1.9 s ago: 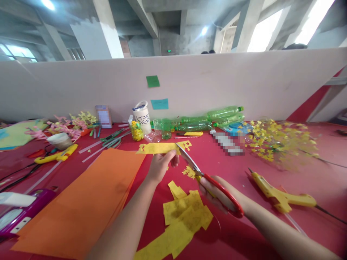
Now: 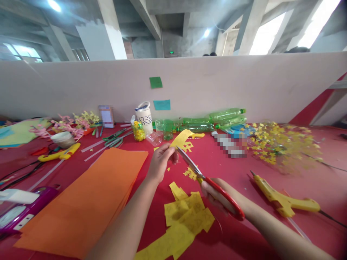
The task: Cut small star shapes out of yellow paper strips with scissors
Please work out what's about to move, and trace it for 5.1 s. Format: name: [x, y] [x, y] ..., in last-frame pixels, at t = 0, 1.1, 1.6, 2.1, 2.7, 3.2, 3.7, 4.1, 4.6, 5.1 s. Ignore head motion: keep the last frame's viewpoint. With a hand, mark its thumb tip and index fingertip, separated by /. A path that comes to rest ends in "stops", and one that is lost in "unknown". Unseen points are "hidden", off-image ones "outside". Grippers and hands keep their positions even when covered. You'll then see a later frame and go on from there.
yellow paper strip with star cutouts: [183, 137] [181, 144] [177, 142] [176, 141] [177, 141] [182, 142] [188, 146] [194, 151] stops
left hand: [175, 148]/[176, 154] [173, 149]/[173, 157] [174, 150]/[174, 158] [177, 151]/[179, 160] [178, 151]/[179, 159] [174, 148]/[175, 155] [174, 148]/[175, 152] [175, 149]/[176, 154] stops
right hand: [201, 182]/[208, 198] [201, 183]/[216, 201] [200, 182]/[211, 197] [201, 180]/[205, 198] [201, 179]/[210, 199] stops

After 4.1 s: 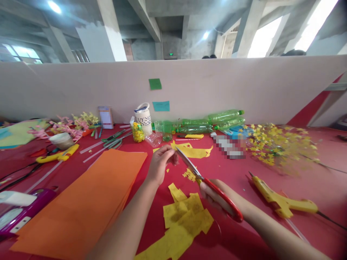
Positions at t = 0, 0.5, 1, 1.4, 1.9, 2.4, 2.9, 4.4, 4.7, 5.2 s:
yellow paper strip with star cutouts: [193, 152] [194, 154] [193, 155] [194, 155] [195, 155] [189, 149] [187, 151] [185, 148] stops
left hand: [174, 151]/[175, 155] [175, 150]/[176, 156] [175, 151]/[176, 156] [174, 151]/[175, 156] [174, 152]/[175, 156] [173, 152]/[173, 159] [175, 155]/[174, 161] [177, 152]/[178, 161] [177, 152]/[180, 161] [175, 152]/[178, 156]

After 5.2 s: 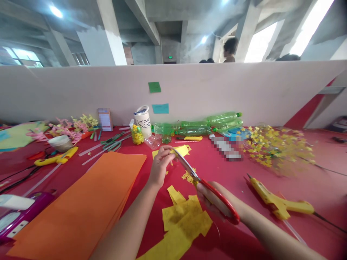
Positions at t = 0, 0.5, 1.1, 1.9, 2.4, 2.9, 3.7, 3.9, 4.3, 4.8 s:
red-handled scissors: [202, 182] [199, 181] [203, 177] [201, 180] [200, 182] [204, 175] [202, 183] stops
yellow paper strip with star cutouts: [182, 151] [181, 151] [171, 159] [200, 193] [205, 209] stops
left hand: [174, 154]/[177, 158] [174, 154]/[177, 161] [163, 154]/[162, 161] [181, 173]/[177, 179] [185, 184]/[188, 191] [196, 188]/[197, 195] [173, 157]/[174, 164] [173, 159]/[174, 166] [172, 160]/[172, 168] [171, 160]/[172, 168]
right hand: [196, 183]/[206, 203] [194, 183]/[205, 202] [196, 180]/[204, 193] unknown

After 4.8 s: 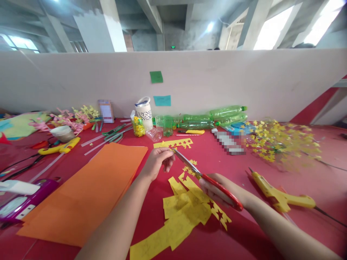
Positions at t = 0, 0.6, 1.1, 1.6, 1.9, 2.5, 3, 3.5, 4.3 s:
red-handled scissors: [204, 176] [204, 177] [203, 176] [203, 176] [202, 176] [202, 176] [197, 170] [213, 159] [214, 160]
left hand: [173, 152]/[173, 160] [172, 153]/[172, 161] [172, 153]/[172, 161] [173, 152]/[174, 161] [174, 151]/[176, 161] [174, 150]/[175, 161] [170, 150]/[171, 159] [189, 169]/[184, 175] [195, 166]/[189, 165]
right hand: [198, 183]/[209, 195] [198, 186]/[211, 193] [198, 186]/[211, 192] [198, 180]/[207, 191] [197, 180]/[202, 194] [195, 179]/[206, 195] [191, 175]/[203, 184] [205, 161]/[214, 170] [207, 160]/[217, 171]

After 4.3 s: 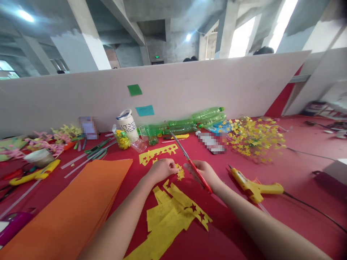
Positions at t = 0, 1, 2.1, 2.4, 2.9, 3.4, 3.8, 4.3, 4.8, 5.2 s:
red-handled scissors: [191, 164] [183, 173] [186, 172] [185, 175] [183, 178] [183, 176] [185, 173] [180, 180] stops
yellow paper strip with star cutouts: [187, 201] [180, 189] [159, 171] [155, 169] [148, 173] [150, 160] [155, 157] [138, 160] [138, 161] [134, 162]
left hand: [178, 172]/[173, 172] [175, 174]/[174, 170] [160, 161]/[161, 164] [154, 159]/[155, 159] [154, 159]/[155, 158] [148, 157]/[147, 157] [168, 168]/[177, 178] [152, 160]/[157, 173] [151, 159]/[155, 168] [150, 159]/[153, 167]
right hand: [184, 165]/[195, 174] [181, 185]/[186, 185] [176, 178]/[188, 185] [177, 184]/[192, 186] [176, 189]/[191, 190] [177, 178]/[184, 193] [179, 175]/[184, 190] [172, 185]/[185, 195] [171, 188]/[186, 195] [172, 189]/[183, 198]

